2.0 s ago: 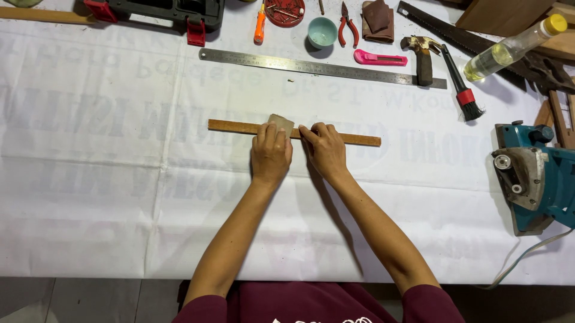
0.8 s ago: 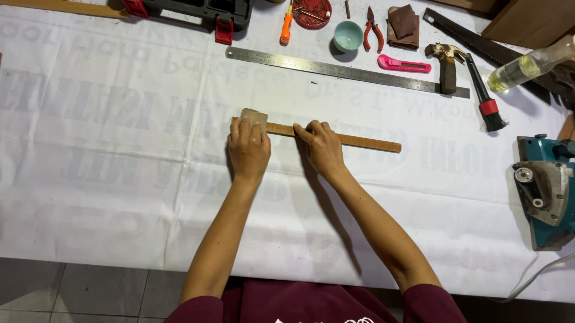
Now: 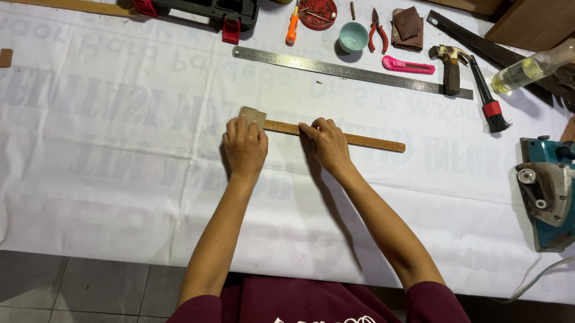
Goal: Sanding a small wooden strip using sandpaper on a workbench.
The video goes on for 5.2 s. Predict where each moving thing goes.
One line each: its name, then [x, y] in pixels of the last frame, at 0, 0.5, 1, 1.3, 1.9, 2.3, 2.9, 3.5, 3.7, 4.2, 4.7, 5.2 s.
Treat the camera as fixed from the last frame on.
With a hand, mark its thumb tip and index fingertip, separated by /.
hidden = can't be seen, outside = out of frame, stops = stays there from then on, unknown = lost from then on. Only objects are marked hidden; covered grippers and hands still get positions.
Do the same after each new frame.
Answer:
folded gray sandpaper: [252, 122] [265, 126] [278, 126] [256, 125] [284, 126] [285, 126] [310, 129] [310, 142] [308, 144] [317, 146] [336, 146] [352, 144]
left hand: [263, 133]/[258, 125] [274, 137]/[268, 122] [285, 135]/[279, 124] [268, 132]/[264, 122] [294, 136]/[290, 125] [297, 136]/[292, 126] [326, 141]/[321, 130] [297, 138]/[302, 123] [303, 132]/[306, 127] [312, 136]/[313, 129] [334, 135]/[339, 130] [335, 135]/[344, 131]
right hand: [311, 135]/[302, 126] [303, 135]/[296, 126] [302, 136]/[297, 124] [304, 137]/[297, 125] [315, 139]/[310, 126] [317, 139]/[311, 126] [328, 142]/[330, 115] [318, 147]/[326, 121] [308, 146]/[316, 118] [321, 142]/[326, 120] [342, 144]/[347, 122] [361, 145]/[359, 125]

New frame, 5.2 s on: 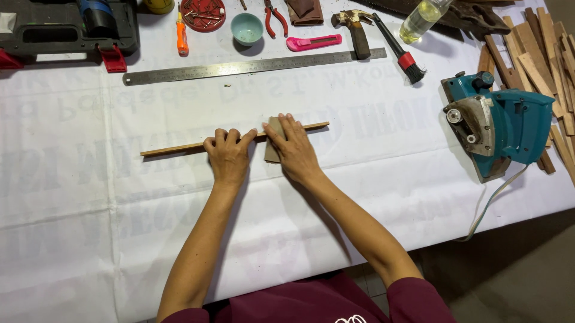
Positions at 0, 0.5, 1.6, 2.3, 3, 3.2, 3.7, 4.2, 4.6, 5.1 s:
thin wooden strip: [235, 140] [238, 140] [241, 142] [241, 145] [213, 162] [190, 173] [113, 210] [2, 259] outside outside
folded gray sandpaper: [274, 140] [299, 136] [315, 136] [314, 142] stops
left hand: [246, 139]/[253, 132] [262, 135]/[268, 131] [262, 136]/[268, 134] [268, 138]/[271, 134] [236, 154]/[243, 143] [219, 163]/[222, 149] [153, 188]/[154, 170] [62, 216]/[55, 198] outside outside
right hand: [274, 141]/[264, 123] [297, 138]/[290, 119] [315, 138]/[310, 120] [287, 144]/[281, 129] [264, 148]/[245, 137] [240, 153]/[221, 143] [182, 164]/[150, 165] [90, 185]/[46, 193] [11, 201]/outside outside

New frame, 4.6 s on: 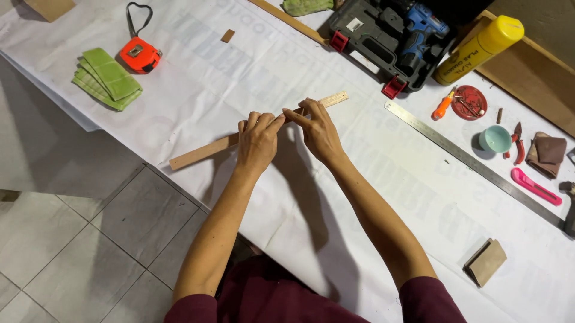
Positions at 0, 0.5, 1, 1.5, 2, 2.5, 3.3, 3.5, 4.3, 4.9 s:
thin wooden strip: [260, 130] [226, 96] [212, 79] [212, 81] [205, 87] [205, 87] [205, 87] [205, 87] hidden hidden
left hand: [275, 129]/[283, 118] [245, 95]/[249, 84] [233, 81]/[234, 69] [233, 83]/[234, 70] [252, 88]/[252, 71] [299, 106]/[303, 91] [395, 163]/[405, 149] [425, 187]/[436, 173] [550, 278]/[574, 274] outside
right hand: [302, 119]/[286, 111] [271, 84]/[250, 76] [252, 71]/[234, 59] [250, 73]/[233, 61] [266, 78]/[253, 61] [311, 104]/[308, 84] [400, 168]/[411, 150] [429, 192]/[442, 175] [547, 285]/[571, 276] outside

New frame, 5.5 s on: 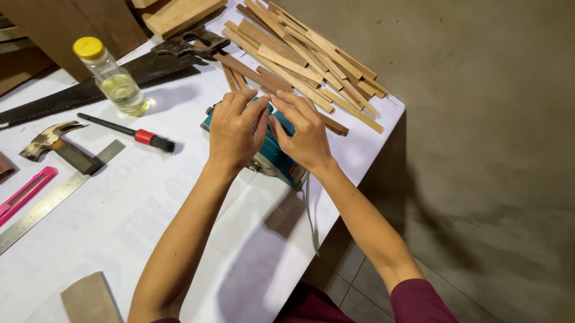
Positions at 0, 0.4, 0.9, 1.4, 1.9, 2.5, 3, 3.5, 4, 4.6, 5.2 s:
pile of wooden slats: [296, 63] [296, 63] [296, 63] [306, 56] [305, 59] [305, 57] [304, 60] [304, 57] [303, 59] [301, 60] [299, 62]
left hand: [264, 113]/[265, 96] [312, 54]/[315, 42] [310, 57]/[317, 46] [296, 75]/[306, 60] [305, 65]/[317, 46] [297, 71]/[303, 68] [307, 66]/[310, 59] [307, 64]/[317, 55] [308, 66]/[309, 61] [306, 61]/[308, 58] [304, 65]/[302, 62]
right hand: [272, 119]/[272, 98] [315, 65]/[320, 46] [316, 65]/[320, 50] [319, 81]/[320, 64] [326, 79]/[320, 67] [331, 75]/[330, 63] [338, 80]/[337, 57] [326, 79]/[318, 72] [336, 64]/[335, 54] [326, 74]/[324, 65] [335, 60]/[338, 53]

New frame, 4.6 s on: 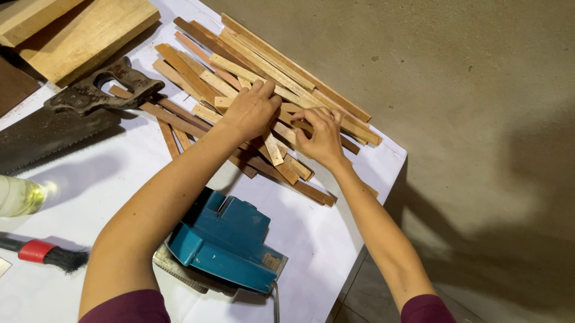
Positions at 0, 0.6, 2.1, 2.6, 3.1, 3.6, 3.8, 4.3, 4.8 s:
thin golden wooden strip: hidden hidden [233, 108] [209, 134] [130, 208] [46, 315] outside outside outside
left hand: [272, 113]/[274, 107] [268, 121]/[266, 116] [238, 116]/[244, 109] [205, 180]/[210, 169] outside outside outside outside outside
right hand: [298, 130]/[295, 120] [310, 103]/[313, 92] [278, 123]/[260, 113] [245, 177]/[223, 168] outside outside outside outside outside

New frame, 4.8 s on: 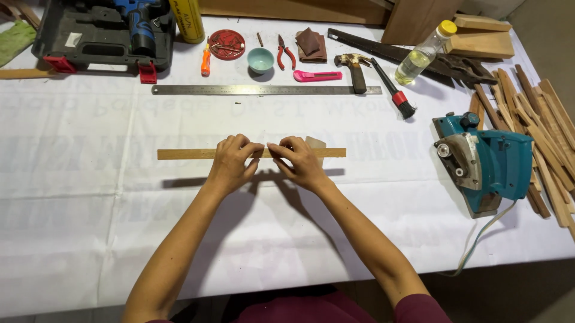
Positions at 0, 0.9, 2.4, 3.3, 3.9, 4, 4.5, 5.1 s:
folded gray sandpaper: [314, 149] [314, 149] [333, 143] [260, 135] [241, 139] [239, 137] [233, 134] [210, 132]
thin golden wooden strip: [252, 153] [227, 155] [236, 151] stops
left hand: [256, 160]/[261, 150] [221, 155]/[224, 147] [326, 168]/[331, 133] [270, 148]/[258, 126] [243, 150]/[236, 140] [242, 147]/[235, 139] [235, 141]/[228, 134] [215, 139]/[209, 134]
right hand: [275, 160]/[268, 145] [237, 155]/[230, 142] [329, 160]/[333, 121] [258, 159]/[260, 116] [248, 147]/[245, 137] [247, 147]/[242, 136] [245, 143]/[236, 133] [234, 142]/[224, 133]

